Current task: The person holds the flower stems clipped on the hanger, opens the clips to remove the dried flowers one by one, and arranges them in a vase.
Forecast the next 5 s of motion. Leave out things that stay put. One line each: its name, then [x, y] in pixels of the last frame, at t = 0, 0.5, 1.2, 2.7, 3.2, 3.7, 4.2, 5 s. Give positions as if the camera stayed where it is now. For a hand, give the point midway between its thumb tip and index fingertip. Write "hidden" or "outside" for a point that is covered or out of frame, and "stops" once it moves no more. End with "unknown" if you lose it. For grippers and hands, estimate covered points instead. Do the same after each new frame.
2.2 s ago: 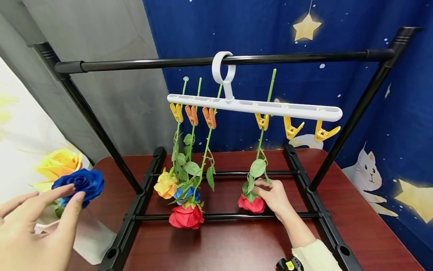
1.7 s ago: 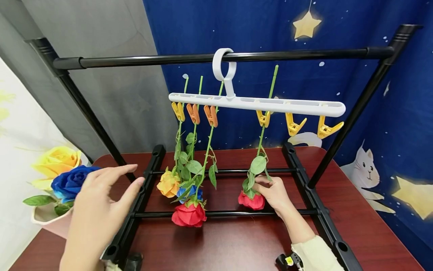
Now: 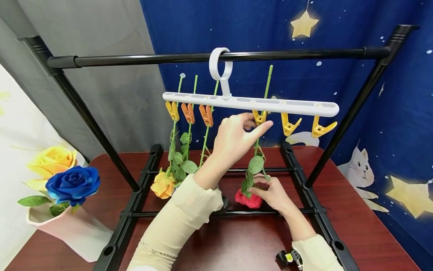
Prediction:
red rose with long leafy stem: [248, 197] [248, 198] [255, 197] [300, 251] [295, 250] [278, 247] stops
left hand: [262, 123] [261, 124] [261, 126] [262, 194] [249, 203] [229, 194] [224, 193] [216, 197]
right hand: [244, 189] [244, 189] [253, 187] [287, 236] [277, 241] [260, 238] [257, 238] [256, 226]

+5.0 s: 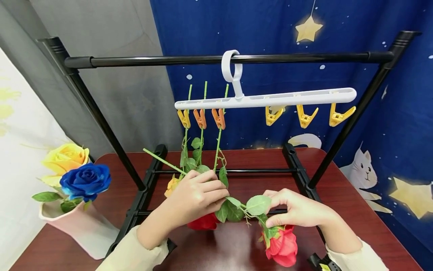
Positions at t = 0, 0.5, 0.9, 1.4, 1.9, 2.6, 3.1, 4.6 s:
red rose with long leafy stem: [281, 243] [282, 203] [279, 165] [274, 115] [260, 106] [188, 94] [133, 63] [74, 43]
red rose with long leafy stem: [204, 222] [204, 222] [204, 222] [204, 222] [201, 217] [204, 221] [206, 217] [209, 215]
left hand: [223, 195] [206, 182] [197, 165] [178, 141] [175, 139] [122, 137] [86, 131] [66, 129]

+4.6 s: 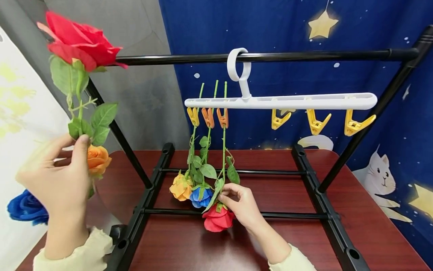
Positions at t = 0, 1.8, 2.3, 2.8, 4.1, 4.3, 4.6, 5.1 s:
red rose with long leafy stem: [81, 45] [74, 77] [48, 86] [21, 95] [93, 140] [78, 142] [44, 147] [34, 146]
left hand: [77, 132] [63, 101] unknown

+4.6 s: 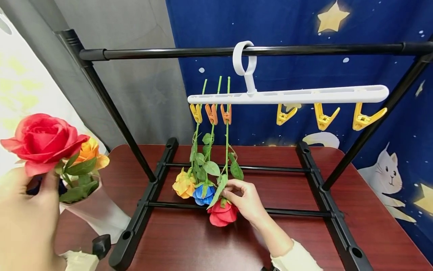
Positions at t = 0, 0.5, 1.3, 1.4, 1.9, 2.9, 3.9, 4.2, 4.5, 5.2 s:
red rose with long leafy stem: [44, 145] [33, 144] stops
red rose with long leafy stem: [223, 212] [223, 212] [223, 213] [223, 213] [223, 214] [226, 215] [259, 222] [285, 245] [300, 256] [300, 260]
white hanger with yellow and orange clips: [283, 96] [283, 96] [283, 96] [283, 96] [283, 96] [287, 97] [287, 97] [288, 97] [286, 98] [274, 97]
left hand: [44, 165] [87, 153] [187, 138] [195, 132] [214, 117] [228, 117] [228, 119] [225, 119] [223, 118] [205, 154]
right hand: [218, 191] [217, 191] [217, 191] [217, 191] [218, 192] [220, 192] [251, 200] [273, 218] [285, 230] [278, 237]

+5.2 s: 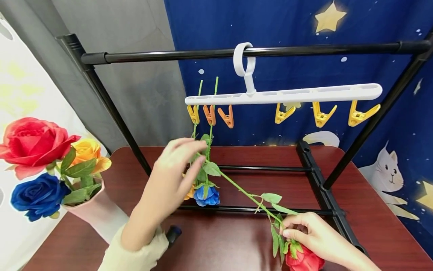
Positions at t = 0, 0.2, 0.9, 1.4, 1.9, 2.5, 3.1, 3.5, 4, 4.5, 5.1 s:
red rose with long leafy stem: [302, 258] [297, 259] [285, 255] [283, 256] [281, 254] [271, 222] [275, 180] [272, 158] [255, 137] [217, 116] [187, 111]
blue rose with long leafy stem: [206, 196] [206, 196] [206, 196] [206, 196] [206, 196] [206, 196] [206, 196] [206, 196] [206, 205] [210, 210] [212, 209]
left hand: [206, 154] [226, 196] [240, 213] [233, 213] [226, 223] [208, 209] [205, 181] [198, 164] [179, 152] [149, 146] [131, 146]
right hand: [280, 236] [271, 236] [258, 234] [253, 233] [248, 233] [252, 197] unknown

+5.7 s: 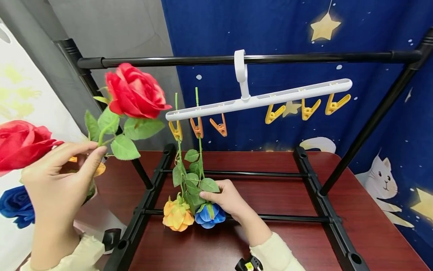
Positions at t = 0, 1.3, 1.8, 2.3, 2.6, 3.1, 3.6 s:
red rose with long leafy stem: [135, 93] [82, 101] [67, 106] [71, 104] [74, 103] [84, 127] [92, 140]
left hand: [95, 147] [66, 161] [61, 154] unknown

